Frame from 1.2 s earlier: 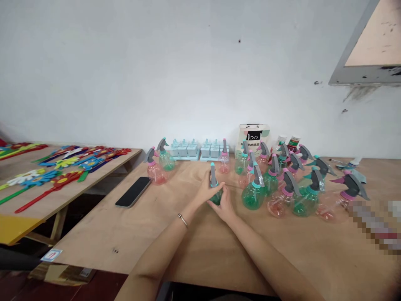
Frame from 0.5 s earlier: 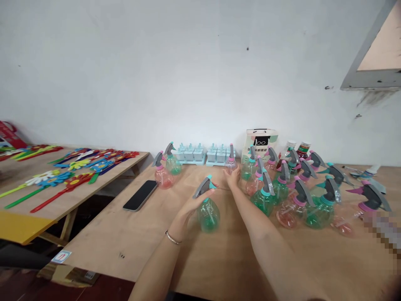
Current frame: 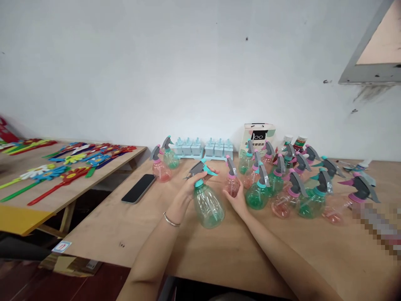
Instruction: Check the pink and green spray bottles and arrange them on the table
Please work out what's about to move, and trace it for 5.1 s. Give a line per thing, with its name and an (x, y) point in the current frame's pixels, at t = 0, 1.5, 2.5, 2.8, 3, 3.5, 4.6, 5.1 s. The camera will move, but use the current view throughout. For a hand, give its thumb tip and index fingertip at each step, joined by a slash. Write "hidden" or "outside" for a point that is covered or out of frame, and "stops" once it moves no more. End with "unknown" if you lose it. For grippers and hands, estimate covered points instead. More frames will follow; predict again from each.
green spray bottle with teal collar: (207, 200) (211, 209) (146, 186) (150, 181) stops
pink spray bottle: (232, 182) (234, 187) (231, 187) (231, 187) (231, 187) (231, 188) (212, 195) (213, 199)
left hand: (207, 172)/(209, 172) (216, 173)/(216, 180) (148, 168)/(145, 166) (150, 165)/(147, 165) (151, 164)/(147, 166) (142, 173)/(117, 169) (211, 173)/(213, 171) (208, 166)/(211, 171)
right hand: (224, 190)/(237, 178) (226, 196)/(237, 182) (225, 197)/(235, 183) (225, 198)/(235, 183) (224, 198)/(235, 184) (223, 198)/(235, 184) (254, 193)/(275, 182) (245, 196)/(264, 184)

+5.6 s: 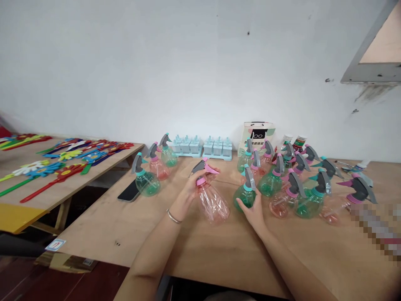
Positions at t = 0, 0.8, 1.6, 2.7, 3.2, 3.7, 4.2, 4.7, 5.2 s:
pink spray bottle: (211, 197) (205, 197) (184, 180) (187, 152) stops
green spray bottle with teal collar: (246, 193) (245, 194) (243, 194) (241, 197) (231, 200) (218, 205) (217, 201) (219, 202) (217, 206)
pink spray bottle: (255, 170) (255, 170) (255, 170) (255, 170) (255, 170) (253, 172) (245, 188) stops
left hand: (207, 169)/(210, 170) (200, 165)/(205, 169) (188, 170)/(179, 161) (187, 152)/(177, 149) (238, 195)/(230, 173) (217, 182)/(220, 177) (213, 172)/(214, 173) (217, 171)/(217, 177) (221, 175)/(222, 178)
right hand: (238, 198)/(251, 186) (238, 198)/(251, 186) (237, 200)/(249, 187) (235, 203)/(245, 189) (226, 212)/(235, 192) (240, 177)/(260, 169) (238, 198)/(251, 183) stops

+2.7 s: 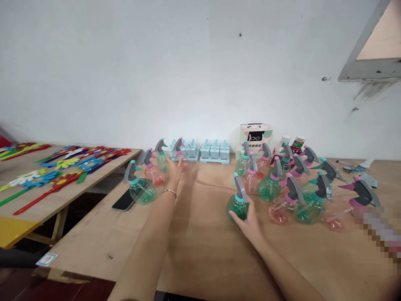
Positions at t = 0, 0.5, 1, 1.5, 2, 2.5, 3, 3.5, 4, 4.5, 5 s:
green spray bottle with teal collar: (238, 203) (227, 210) (210, 225) (205, 221) (210, 221) (207, 224) (208, 222) (193, 207) (175, 175) (171, 171) (171, 171)
pink spray bottle: (251, 177) (251, 177) (250, 177) (242, 195) (242, 195) (242, 195) (242, 195) (242, 195) (241, 195) (241, 195) (229, 206)
left hand: (183, 157)/(173, 154) (235, 202)/(226, 179) (212, 190)/(215, 183) (206, 179)/(209, 180) (211, 178)/(211, 184) (216, 182)/(217, 185) (218, 185)/(221, 186) (202, 176)/(203, 176) (178, 156)/(175, 159) unknown
right hand: (232, 210)/(242, 195) (223, 220)/(232, 198) (238, 182)/(259, 172) (236, 205)/(249, 188) (236, 205)/(250, 188) (237, 205)/(250, 188) (237, 205)/(250, 188) (236, 205)/(249, 188) (236, 206)/(248, 189) (235, 206)/(247, 190) (224, 218)/(235, 197)

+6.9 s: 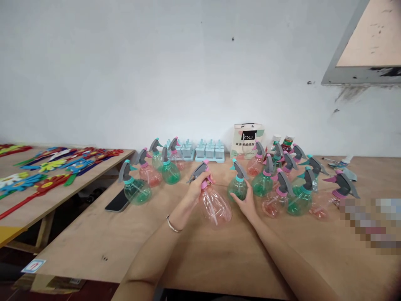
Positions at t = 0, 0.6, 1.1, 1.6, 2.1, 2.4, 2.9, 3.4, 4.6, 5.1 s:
pink spray bottle: (214, 201) (207, 206) (210, 200) (177, 195) (161, 187) stops
green spray bottle with teal collar: (237, 185) (237, 185) (237, 185) (237, 187) (237, 187) (237, 187) (228, 193) (231, 196) (212, 203) (213, 204)
pink spray bottle: (275, 199) (275, 199) (275, 199) (275, 199) (275, 199) (275, 199) (275, 199) (275, 199) (241, 191) (242, 191)
left hand: (212, 170)/(210, 179) (216, 174)/(216, 182) (212, 175)/(211, 178) (185, 173)/(185, 171) (164, 168)/(160, 169) (164, 170)/(145, 164) (224, 192)/(206, 168) (240, 192)/(233, 176) (217, 175)/(216, 179) (216, 172)/(218, 179)
right hand: (232, 193)/(244, 179) (232, 192)/(244, 179) (232, 192)/(244, 179) (232, 192)/(243, 179) (232, 193)/(243, 179) (232, 193)/(244, 179) (229, 201)/(234, 185) (278, 206)/(295, 197) (236, 197)/(241, 185) (237, 197)/(242, 185)

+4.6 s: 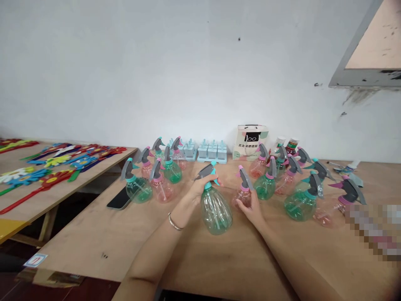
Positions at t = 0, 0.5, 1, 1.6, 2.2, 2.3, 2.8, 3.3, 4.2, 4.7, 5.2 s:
green spray bottle with teal collar: (215, 206) (216, 206) (215, 204) (212, 199) (196, 177) (197, 170) (196, 157) stops
pink spray bottle: (243, 193) (244, 193) (244, 193) (244, 194) (243, 193) (244, 194) (243, 193) (236, 195) (213, 208) (216, 210) (216, 212)
green spray bottle with pink collar: (266, 183) (266, 183) (266, 183) (266, 183) (266, 183) (266, 183) (266, 183) (266, 183) (262, 184) (241, 190) (241, 191)
left hand: (219, 176)/(218, 180) (219, 174)/(220, 180) (217, 172)/(218, 175) (211, 169)/(212, 177) (200, 166)/(197, 163) (199, 163)/(196, 161) (202, 156)/(193, 151) (230, 186)/(222, 165) (223, 186)/(226, 182) (219, 180)/(219, 184) (225, 181)/(225, 187)
right hand: (238, 199)/(243, 187) (238, 199)/(244, 187) (238, 199)/(244, 187) (238, 199)/(244, 187) (238, 199)/(245, 187) (239, 199)/(244, 187) (239, 199)/(244, 187) (232, 204)/(239, 185) (255, 187)/(269, 178) (237, 200)/(245, 185) (238, 200)/(246, 184)

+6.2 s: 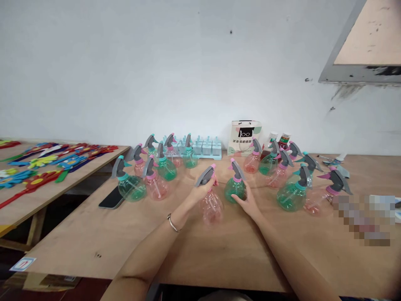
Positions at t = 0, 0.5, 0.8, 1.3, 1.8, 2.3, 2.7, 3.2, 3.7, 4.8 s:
pink spray bottle: (211, 201) (187, 183) (184, 168) (183, 163) stops
green spray bottle with pink collar: (236, 186) (235, 186) (235, 185) (236, 186) (229, 190) (219, 197) (218, 202) (207, 197) (208, 196) (206, 199)
pink spray bottle: (253, 159) (253, 159) (253, 159) (253, 159) (253, 159) (253, 158) (253, 158) (245, 180) stops
left hand: (218, 175)/(215, 182) (191, 168)/(188, 165) (191, 169)/(183, 164) (193, 168)/(176, 159) (234, 191)/(219, 166) (225, 186)/(224, 172) (225, 183)/(226, 176) (210, 168)/(213, 171) (210, 165)/(211, 175) (213, 172)/(214, 177)
right hand: (232, 195)/(240, 178) (232, 194)/(240, 179) (232, 194)/(240, 179) (232, 194)/(239, 179) (225, 202)/(233, 184) (247, 161)/(260, 154) (245, 161)/(258, 156) (239, 188)/(250, 175) stops

